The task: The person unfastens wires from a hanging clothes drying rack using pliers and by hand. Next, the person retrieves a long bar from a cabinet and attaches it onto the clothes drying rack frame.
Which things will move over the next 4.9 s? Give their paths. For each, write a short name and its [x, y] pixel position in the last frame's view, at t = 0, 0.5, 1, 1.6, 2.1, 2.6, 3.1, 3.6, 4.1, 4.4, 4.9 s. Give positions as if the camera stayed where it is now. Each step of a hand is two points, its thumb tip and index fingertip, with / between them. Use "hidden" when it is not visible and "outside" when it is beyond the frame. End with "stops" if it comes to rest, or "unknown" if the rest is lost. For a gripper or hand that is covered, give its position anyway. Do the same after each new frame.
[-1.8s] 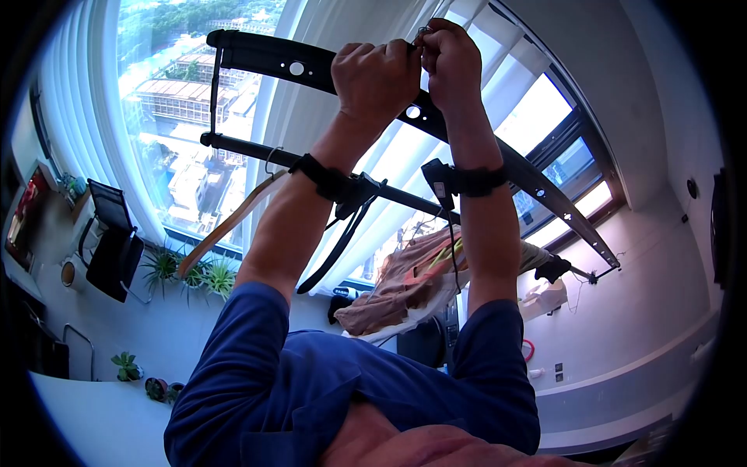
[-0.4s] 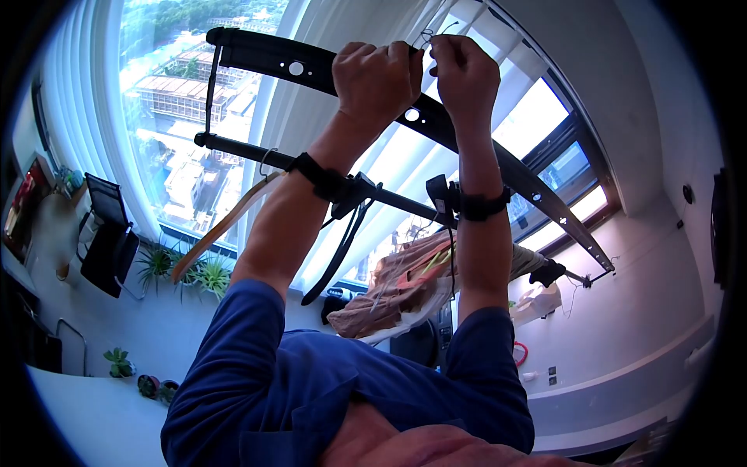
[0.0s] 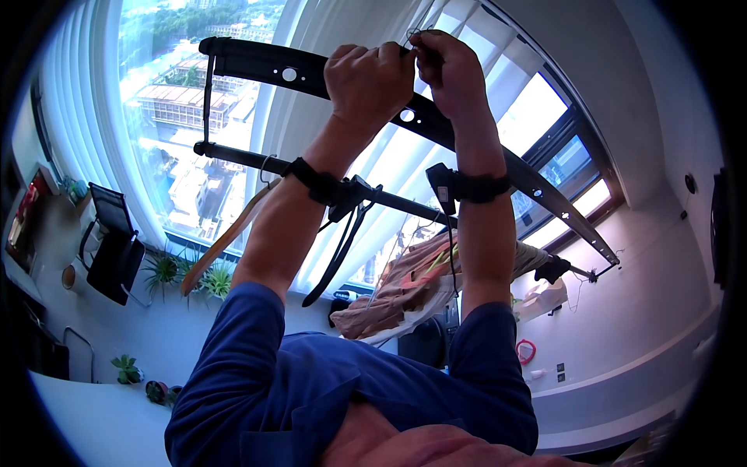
thin metal wire: [414, 34] [413, 35] [410, 32] [412, 36] [416, 39] [414, 48] [414, 56] [419, 51] [435, 59] [426, 57] [424, 64]
left hand: [412, 50]/[394, 56] [410, 49]/[393, 60] [409, 49]/[395, 56] [410, 51]/[394, 56] [410, 52]/[394, 56] [408, 53]/[391, 57] [413, 54]/[396, 57] [413, 57]/[398, 61] [427, 57]/[409, 58] [418, 58]/[404, 65] [419, 61]/[401, 65]
right hand: [431, 38]/[411, 39] [400, 46]/[408, 44] [406, 48]/[416, 42] [421, 38]/[423, 31] [423, 43]/[435, 23] [431, 75]/[427, 68] [440, 88]/[428, 87] [466, 70]/[445, 61] [458, 68]/[440, 64] [444, 61]/[437, 59] [443, 59]/[430, 56]

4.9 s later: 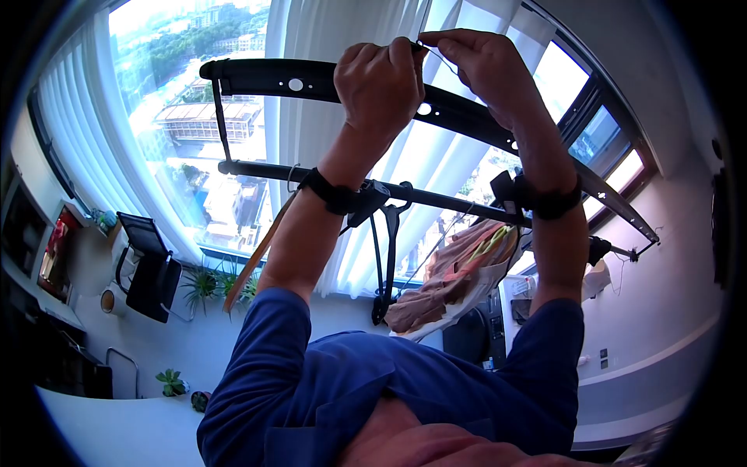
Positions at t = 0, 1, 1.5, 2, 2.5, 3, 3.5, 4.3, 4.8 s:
black hanging clothes drying rack: [449, 113] [441, 116] [442, 117] [446, 116] [450, 122] [456, 126] stops
left hand: [423, 48]/[405, 56] [417, 47]/[401, 51] [415, 50]/[401, 52] [415, 54]/[406, 54] [406, 55]/[407, 46] [412, 62]/[419, 52] [424, 61]/[433, 53] [421, 61]/[414, 44] [435, 43]/[419, 44]
right hand: [448, 41]/[434, 41] [427, 58]/[432, 42] [430, 62]/[434, 46] [426, 51]/[429, 43] [425, 57]/[426, 49] [434, 61]/[431, 55] [445, 59]/[443, 54] [458, 42]/[461, 44] [452, 42]/[456, 40]

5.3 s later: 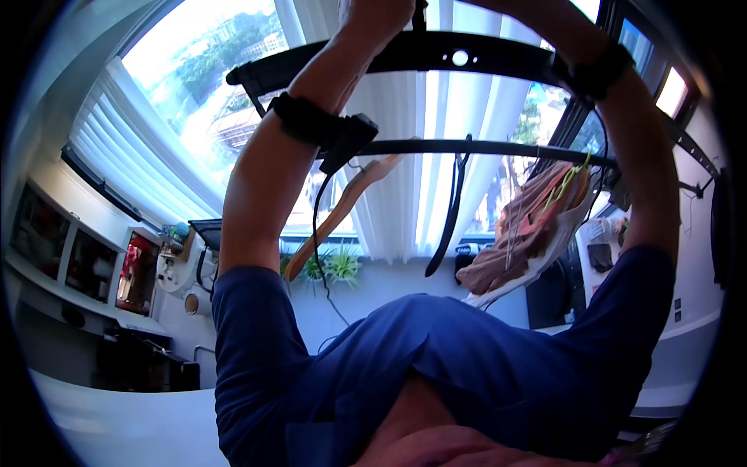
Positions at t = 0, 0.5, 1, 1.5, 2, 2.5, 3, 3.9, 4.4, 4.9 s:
black hanging clothes drying rack: [482, 54] [479, 55] [481, 54] [475, 49] [474, 49] [476, 49] [476, 48] [473, 49] [477, 51] [574, 152]

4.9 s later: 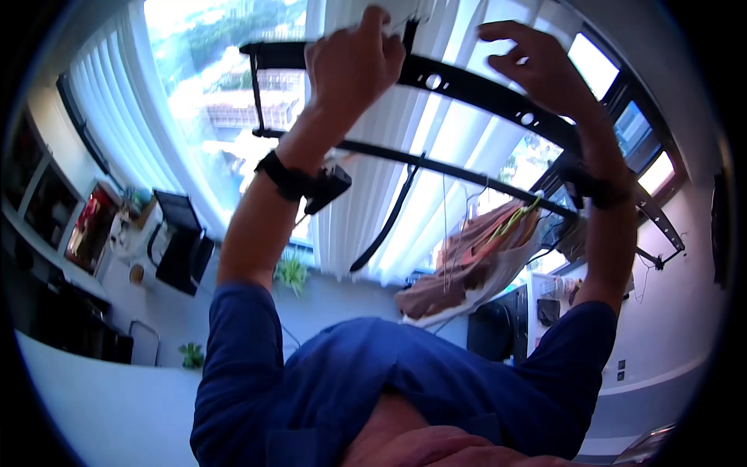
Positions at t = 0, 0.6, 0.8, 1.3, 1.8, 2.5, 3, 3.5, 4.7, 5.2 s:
left hand: [390, 40]/[377, 31] [169, 257]/[174, 257] [241, 285]/[242, 286] [285, 305]/[284, 308] [313, 291]/[311, 294] [308, 288]/[307, 291] [312, 294]/[312, 294] [343, 328]/[342, 328] [418, 371]/[416, 371] [431, 372]/[427, 371]
right hand: [496, 64]/[489, 39] [527, 314]/[532, 317] [559, 273]/[556, 277] [553, 366]/[549, 365] [430, 422]/[425, 425] [451, 394]/[446, 398] [438, 388]/[435, 391] [424, 450]/[421, 451] [514, 350]/[512, 353] [517, 356]/[515, 358]

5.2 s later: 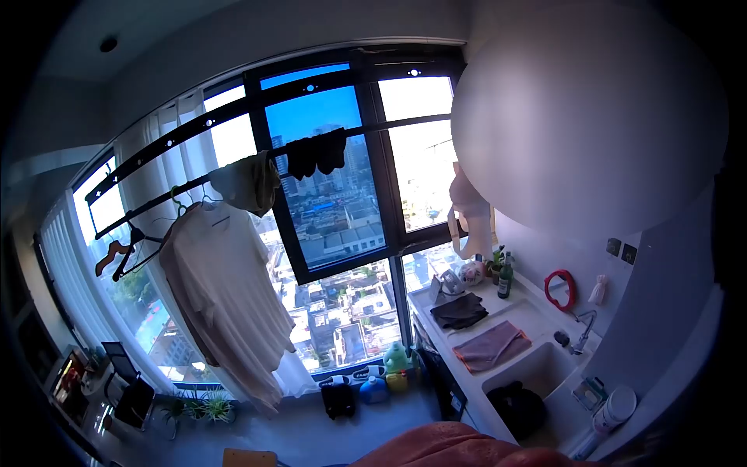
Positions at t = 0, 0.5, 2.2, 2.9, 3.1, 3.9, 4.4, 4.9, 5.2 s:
left hand: [298, 448]/[297, 449] outside/[308, 466] outside outside outside outside outside outside [116, 458]/[118, 459]
right hand: [392, 383]/[397, 389] [391, 384]/[395, 388] [360, 397]/[366, 398] [372, 443]/[380, 442] [342, 441]/[350, 441] [226, 446]/[233, 445] [178, 430]/[182, 429] [141, 404]/[145, 404] [133, 403]/[137, 403]

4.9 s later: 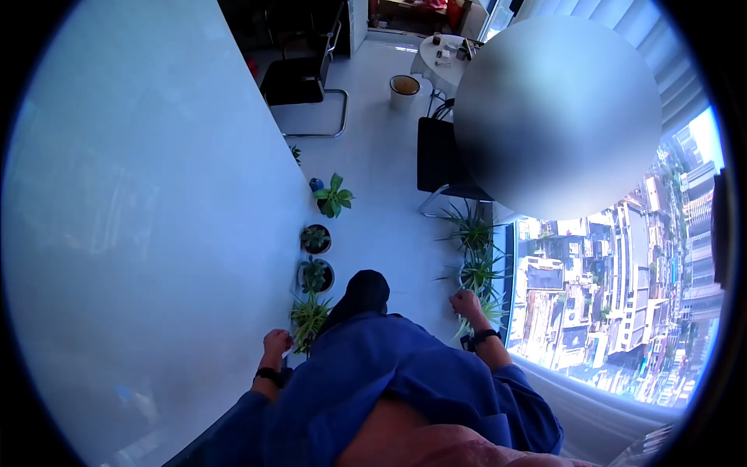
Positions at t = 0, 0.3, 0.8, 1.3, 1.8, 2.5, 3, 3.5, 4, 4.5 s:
left hand: [286, 330]/[288, 333] [302, 242]/[302, 245] [336, 98]/[336, 102] [353, 20]/[353, 23] [339, 3]/[340, 4] outside outside outside stops
right hand: [451, 298]/[454, 302] [452, 244]/[454, 251] [447, 140]/[449, 147] [419, 44]/[422, 50] [402, 11]/[404, 16] outside outside outside outside outside

